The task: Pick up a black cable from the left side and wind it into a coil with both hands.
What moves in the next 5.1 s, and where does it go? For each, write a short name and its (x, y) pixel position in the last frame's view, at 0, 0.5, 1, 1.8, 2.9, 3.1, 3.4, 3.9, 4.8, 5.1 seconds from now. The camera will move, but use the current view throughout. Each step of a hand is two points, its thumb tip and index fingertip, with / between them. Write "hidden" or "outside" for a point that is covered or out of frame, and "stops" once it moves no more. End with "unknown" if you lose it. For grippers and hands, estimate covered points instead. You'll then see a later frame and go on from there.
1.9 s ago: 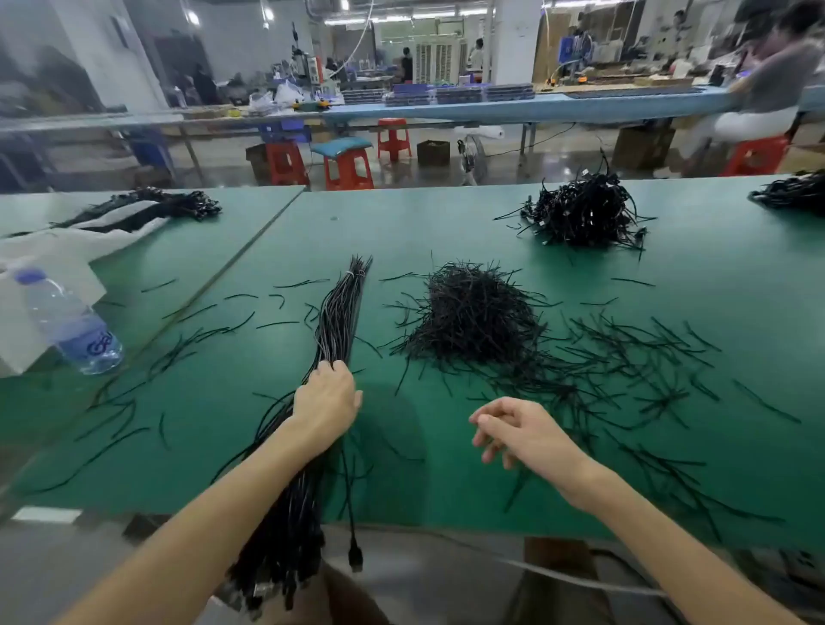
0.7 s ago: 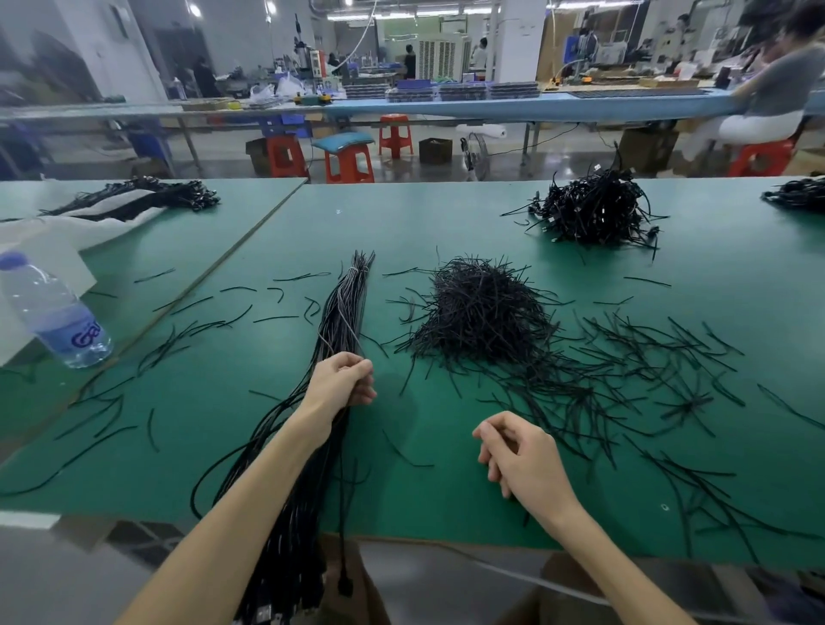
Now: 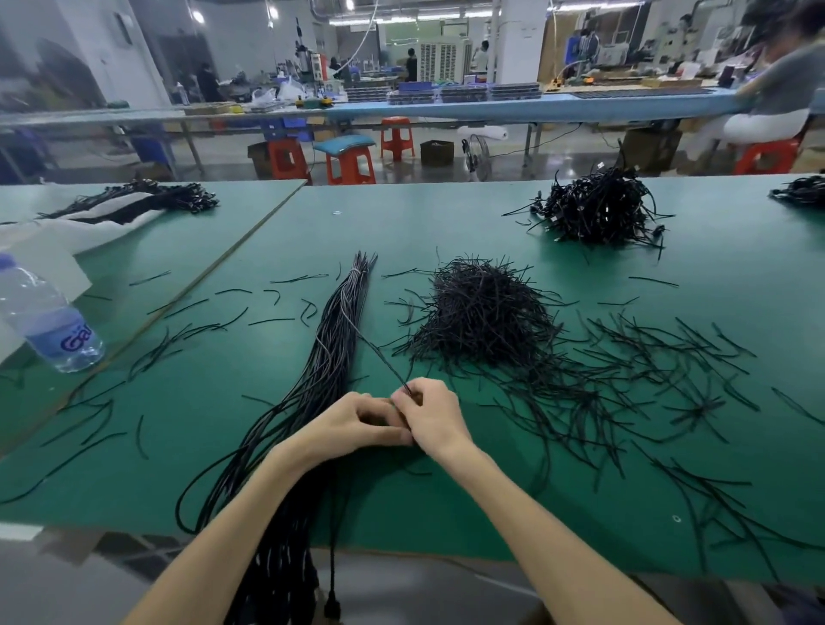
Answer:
black USB cable: (402, 384) (532, 406) (488, 395) (450, 446) (463, 429) (454, 400) (437, 387) (475, 427) (457, 406) (461, 409)
left hand: (415, 434)/(406, 438) (417, 409)/(421, 437) (395, 364)/(407, 359) (427, 356)/(429, 397) (455, 450)/(452, 467) (430, 406)/(453, 402) (418, 356)/(444, 358) (467, 435)/(478, 472) (441, 383)/(462, 398) (454, 401)/(473, 409)
right hand: (395, 390)/(394, 405) (578, 364)/(556, 369) (595, 392)/(573, 389) (482, 433)/(483, 461) (472, 397)/(530, 434) (479, 372)/(531, 423) (445, 418)/(493, 467) (492, 378)/(550, 426) (451, 434)/(444, 399) (474, 434)/(455, 410)

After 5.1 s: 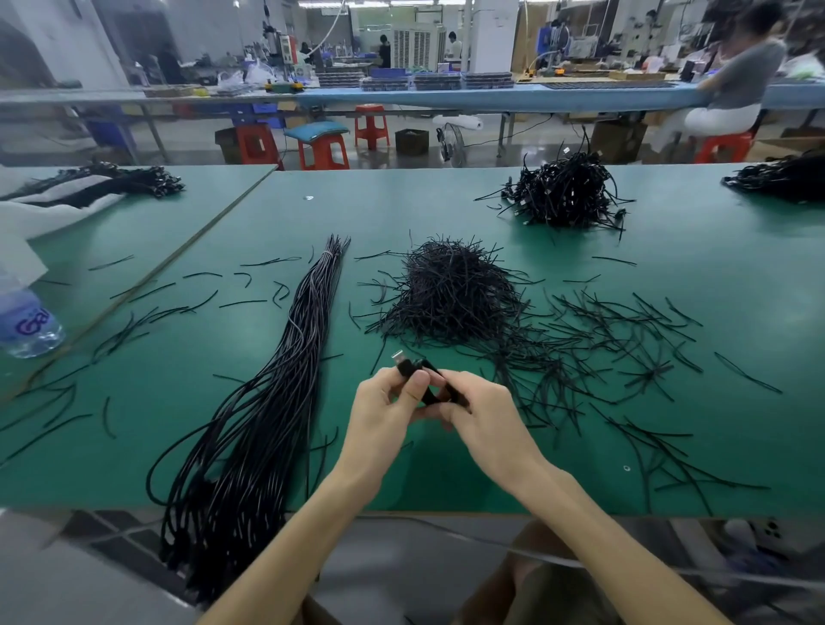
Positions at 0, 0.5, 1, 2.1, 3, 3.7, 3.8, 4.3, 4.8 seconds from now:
black USB cable: (428, 383) (443, 414) (443, 380) (420, 361) (425, 369) (424, 369) (424, 370) (420, 380) (420, 380)
left hand: (421, 376)/(439, 383) (438, 401)/(433, 413) (430, 381)/(418, 407) (409, 363)/(421, 393) (413, 363)/(410, 400) (411, 359)/(415, 401) (411, 359)/(415, 401) (410, 364)/(411, 405) (406, 366)/(403, 406)
right hand: (441, 407)/(422, 384) (476, 421)/(447, 418) (469, 404)/(464, 362) (423, 367)/(428, 378) (422, 379)/(427, 390) (428, 368)/(445, 371) (423, 371)/(445, 375) (414, 393)/(416, 365) (413, 394)/(428, 397)

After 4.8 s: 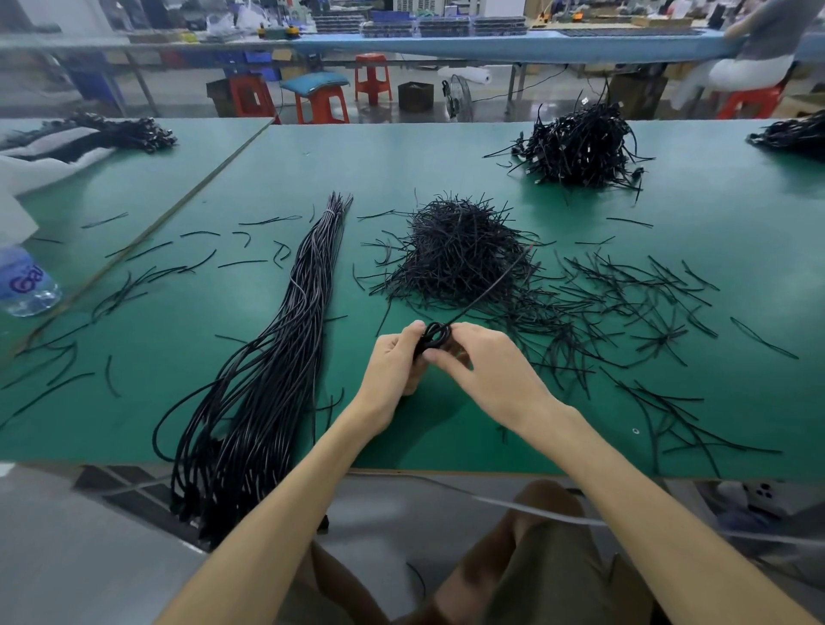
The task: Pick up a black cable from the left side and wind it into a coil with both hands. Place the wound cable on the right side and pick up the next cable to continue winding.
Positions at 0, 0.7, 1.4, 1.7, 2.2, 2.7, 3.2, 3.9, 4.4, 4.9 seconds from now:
black USB cable: (433, 336) (429, 333) (440, 338) (443, 340) (463, 312) (445, 321) (445, 327) (467, 349) (583, 332) (592, 332)
left hand: (418, 322)/(417, 362) (415, 312)/(430, 337) (424, 331)/(450, 307) (433, 346)/(452, 315) (452, 295)/(433, 332) (431, 302)/(431, 313) (429, 313)/(447, 316) (466, 325)/(440, 368) (352, 310)/(339, 305) (308, 328)/(303, 320)
right hand: (426, 349)/(442, 354) (447, 330)/(456, 344) (454, 339)/(462, 350) (457, 346)/(464, 351) (448, 328)/(457, 347) (446, 333)/(451, 350) (453, 331)/(461, 351) (480, 340)/(472, 351) (571, 321)/(580, 311) (586, 335)/(589, 312)

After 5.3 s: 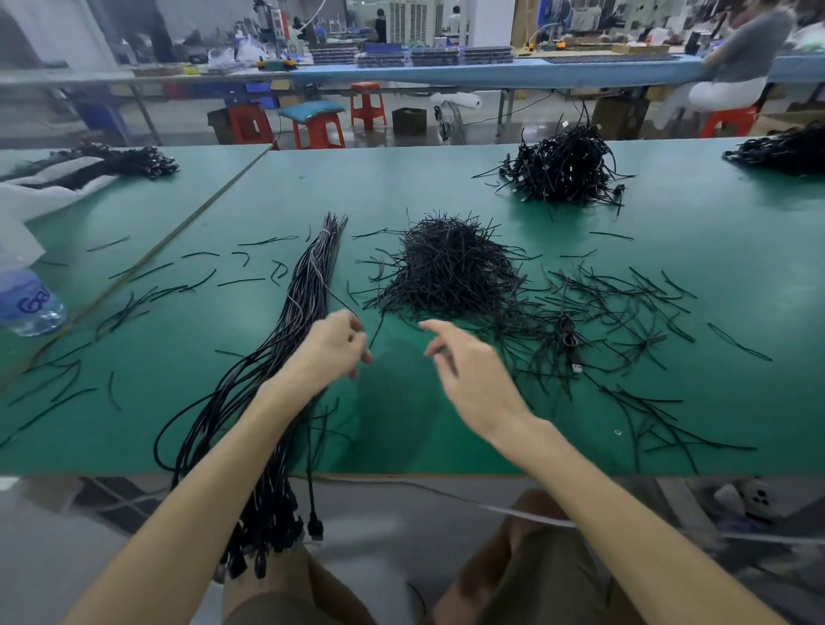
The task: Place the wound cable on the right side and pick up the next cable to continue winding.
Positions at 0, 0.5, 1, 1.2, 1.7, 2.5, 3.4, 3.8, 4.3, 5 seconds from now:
black USB cable: (353, 322) (368, 355) (376, 361) (382, 340) (391, 362) (414, 362) (431, 342) (402, 332) (425, 351) (425, 348)
left hand: (362, 331)/(364, 330) (366, 361)/(361, 388) (359, 320)/(373, 360) (349, 315)/(372, 356) (369, 294)/(379, 307) (403, 321)/(434, 319) (429, 338)/(446, 358) (376, 296)/(391, 329) (420, 332)/(444, 354) (398, 326)/(421, 348)
right hand: (441, 354)/(422, 321) (372, 372)/(365, 356) (381, 364)/(400, 385) (411, 347)/(429, 382) (411, 399)/(428, 418) (431, 339)/(440, 387) (454, 317)/(455, 369) (434, 349)/(490, 384) (443, 320)/(448, 369) (416, 369)/(422, 348)

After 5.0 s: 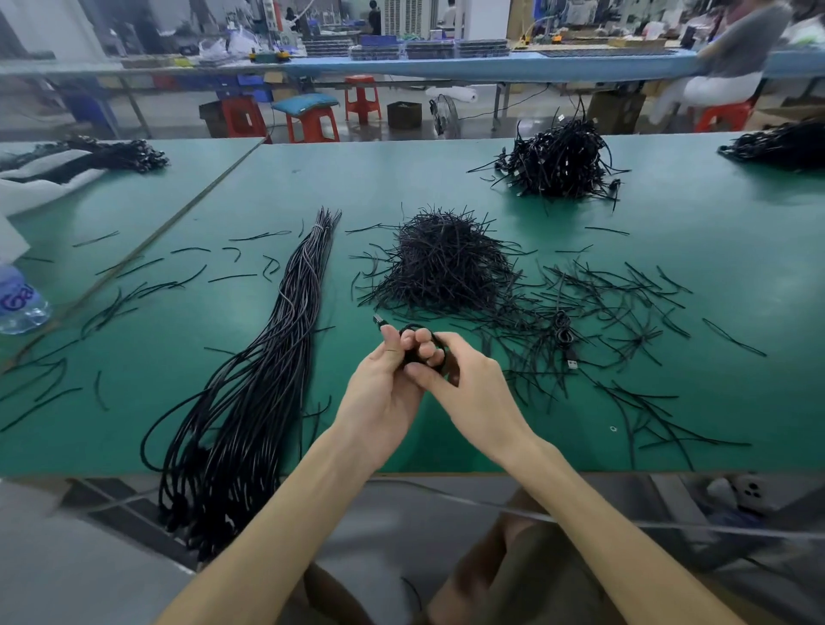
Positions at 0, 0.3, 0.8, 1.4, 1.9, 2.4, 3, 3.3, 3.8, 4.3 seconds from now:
black USB cable: (419, 345) (431, 360) (425, 376) (426, 389) (429, 388) (427, 365) (410, 355) (402, 354) (406, 354) (408, 362)
black twist tie: hidden hidden hidden hidden hidden hidden hidden (482, 359) (428, 369) (406, 385)
left hand: (392, 323)/(415, 345) (411, 349)/(428, 367) (413, 372)/(418, 376) (435, 382)/(407, 411) (419, 373)/(398, 406) (416, 355)/(394, 393) (397, 347)/(390, 390) (390, 346)/(389, 385) (392, 346)/(390, 389) (392, 353)/(391, 396)
right hand: (410, 367)/(416, 345) (426, 375)/(431, 358) (439, 390)/(435, 333) (462, 393)/(443, 396) (443, 386)/(439, 382) (448, 379)/(448, 348) (489, 363)/(495, 368) (490, 351)/(489, 358) (435, 359)/(433, 375) (410, 383)/(412, 402)

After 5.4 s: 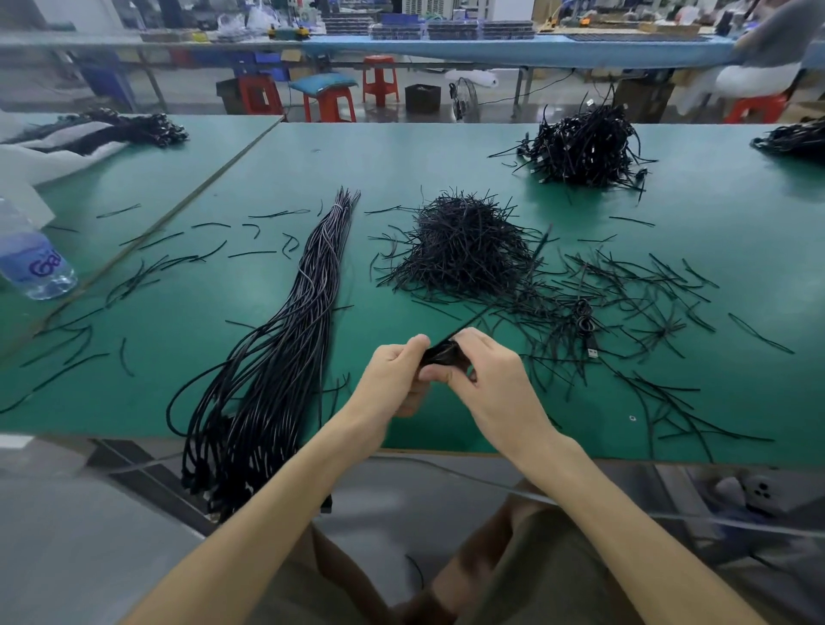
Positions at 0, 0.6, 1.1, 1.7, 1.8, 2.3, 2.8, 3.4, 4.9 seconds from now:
black USB cable: (441, 353) (438, 342) (437, 342) (442, 333) (442, 334) (443, 341) (439, 340) (474, 297) (446, 350)
left hand: (421, 342)/(408, 372) (421, 344)/(412, 372) (415, 333)/(412, 377) (437, 326)/(432, 372) (439, 331)/(432, 374) (437, 334)/(438, 379) (424, 337)/(432, 350) (461, 278)/(453, 313) (422, 334)/(450, 318)
right hand: (420, 366)/(448, 366) (432, 344)/(454, 369) (433, 351)/(444, 384) (437, 350)/(441, 382) (438, 351)/(436, 382) (444, 354)/(442, 383) (457, 332)/(459, 362) (465, 316)/(455, 348) (462, 345)/(462, 366)

